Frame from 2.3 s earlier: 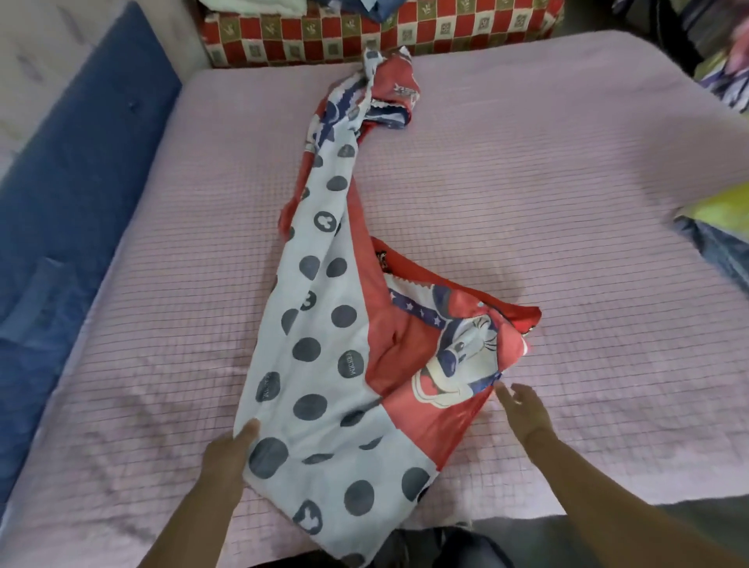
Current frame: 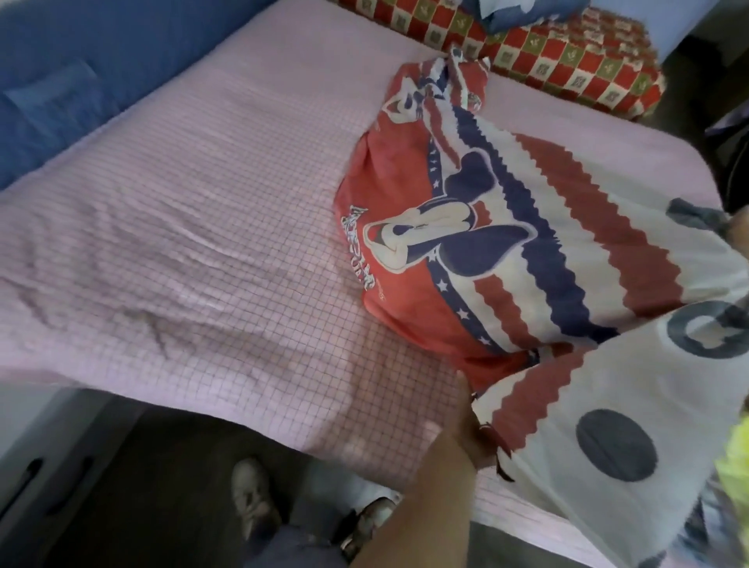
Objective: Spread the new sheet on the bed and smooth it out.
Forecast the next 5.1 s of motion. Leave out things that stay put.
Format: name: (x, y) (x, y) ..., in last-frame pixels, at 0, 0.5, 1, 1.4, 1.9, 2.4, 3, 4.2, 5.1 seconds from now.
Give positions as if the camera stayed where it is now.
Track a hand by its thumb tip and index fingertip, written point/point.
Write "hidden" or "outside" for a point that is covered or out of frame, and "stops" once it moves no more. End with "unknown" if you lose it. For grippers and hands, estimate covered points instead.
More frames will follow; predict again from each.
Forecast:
Mickey Mouse bed sheet: hidden hidden (476, 265) (430, 323) (414, 299) (400, 287) (472, 279) (684, 300) outside

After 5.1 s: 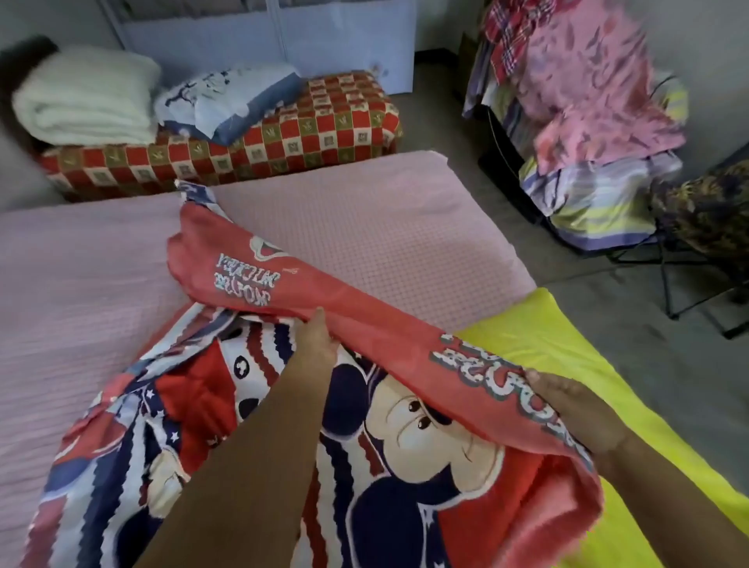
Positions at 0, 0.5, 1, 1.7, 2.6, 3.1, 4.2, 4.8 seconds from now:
Mickey Mouse bed sheet: (339, 410) (324, 338) (263, 437) outside outside hidden outside outside
left hand: (328, 306)/(320, 303) (467, 241)/(447, 238) (216, 468)/(218, 468) outside outside unknown
right hand: (525, 377)/(508, 393) (591, 348)/(553, 359) (329, 401)/(315, 415) outside outside outside outside outside

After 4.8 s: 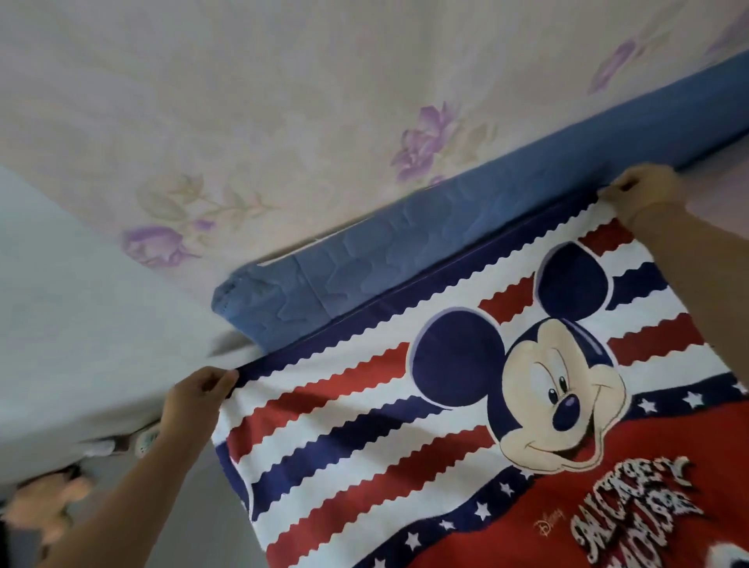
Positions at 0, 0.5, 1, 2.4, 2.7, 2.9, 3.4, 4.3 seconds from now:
Mickey Mouse bed sheet: (515, 439) (511, 405) (491, 406) hidden (470, 416) (481, 422) (486, 437) (554, 412)
left hand: (232, 373)/(235, 387) (296, 384)/(283, 371) (292, 360)/(278, 369) unknown
right hand: (600, 189)/(605, 192) (579, 215)/(574, 209) (552, 242)/(558, 229) unknown

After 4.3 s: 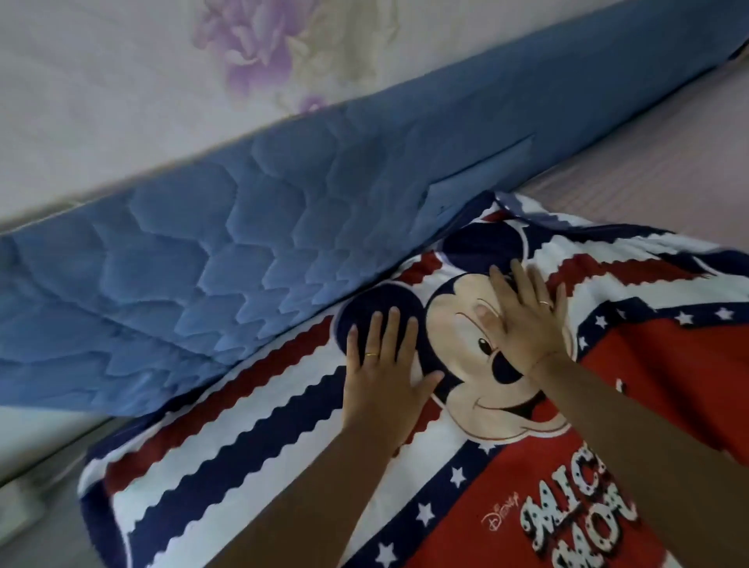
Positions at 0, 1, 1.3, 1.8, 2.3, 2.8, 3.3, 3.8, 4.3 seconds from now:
Mickey Mouse bed sheet: (515, 433) (625, 337) (620, 308) (629, 280) (619, 277) (618, 276) (594, 271) (577, 282) (608, 274)
left hand: (435, 365)/(406, 321) (545, 264)/(527, 237) (549, 244)/(525, 207) (562, 218)/(534, 187) (580, 194)/(558, 168) (588, 176)/(574, 155) (546, 208)/(517, 192) (509, 224)/(471, 217) (621, 200)/(580, 174)
right hand: (483, 305)/(493, 267) (683, 193)/(696, 211) (623, 135)/(631, 144) (597, 160)/(616, 146) (598, 152)/(613, 146) (599, 150)/(614, 141) (602, 149)/(614, 144) (598, 147)/(614, 142) (598, 149)/(609, 146)

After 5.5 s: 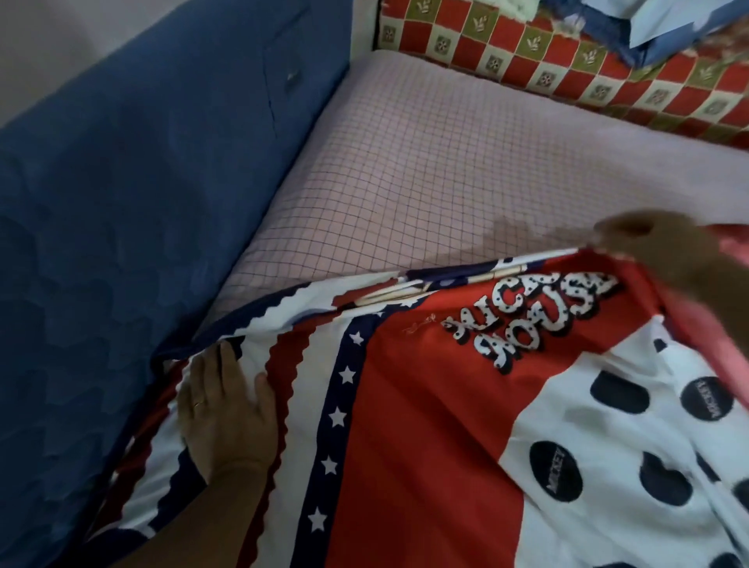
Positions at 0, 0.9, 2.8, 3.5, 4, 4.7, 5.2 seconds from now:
Mickey Mouse bed sheet: (456, 422) (497, 523) outside hidden hidden outside outside
right hand: (576, 236)/(591, 231) outside/(467, 524) unknown

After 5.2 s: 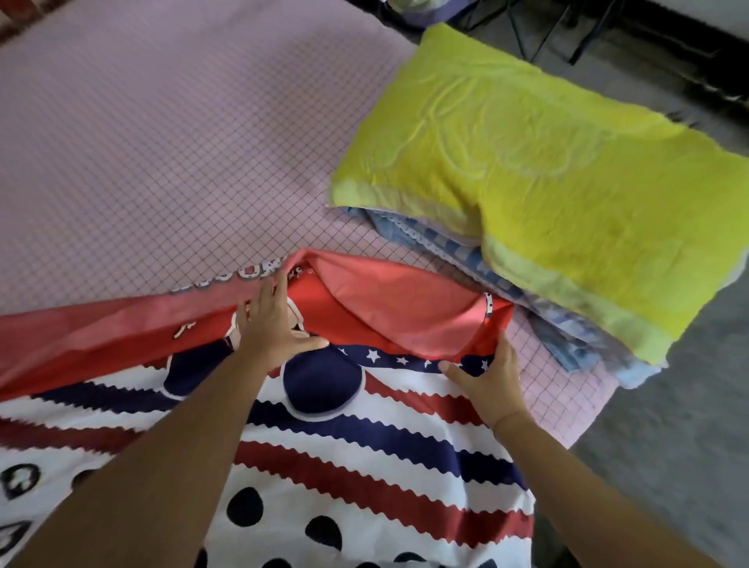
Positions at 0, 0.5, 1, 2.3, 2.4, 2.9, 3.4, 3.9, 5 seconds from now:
Mickey Mouse bed sheet: (293, 445) (170, 474) (192, 530) outside (317, 554) (374, 491) outside stops
pillow with yellow cover: (538, 193) (538, 193) (538, 193) (538, 193) (538, 193) (538, 193) (525, 201) (538, 146) outside
left hand: (327, 341)/(277, 266) (382, 303)/(302, 324) (378, 329)/(325, 383) (583, 300)/(598, 304) (591, 316)/(614, 322) (559, 256)/(531, 281) (551, 175)/(505, 273) (522, 103)/(504, 141) outside
right hand: (437, 361)/(486, 330) (374, 302)/(385, 230) (342, 310)/(333, 265) (400, 281)/(401, 302) (399, 296)/(385, 294) (476, 106)/(461, 106) (551, 110)/(534, 106) (538, 38)/(517, 51) outside

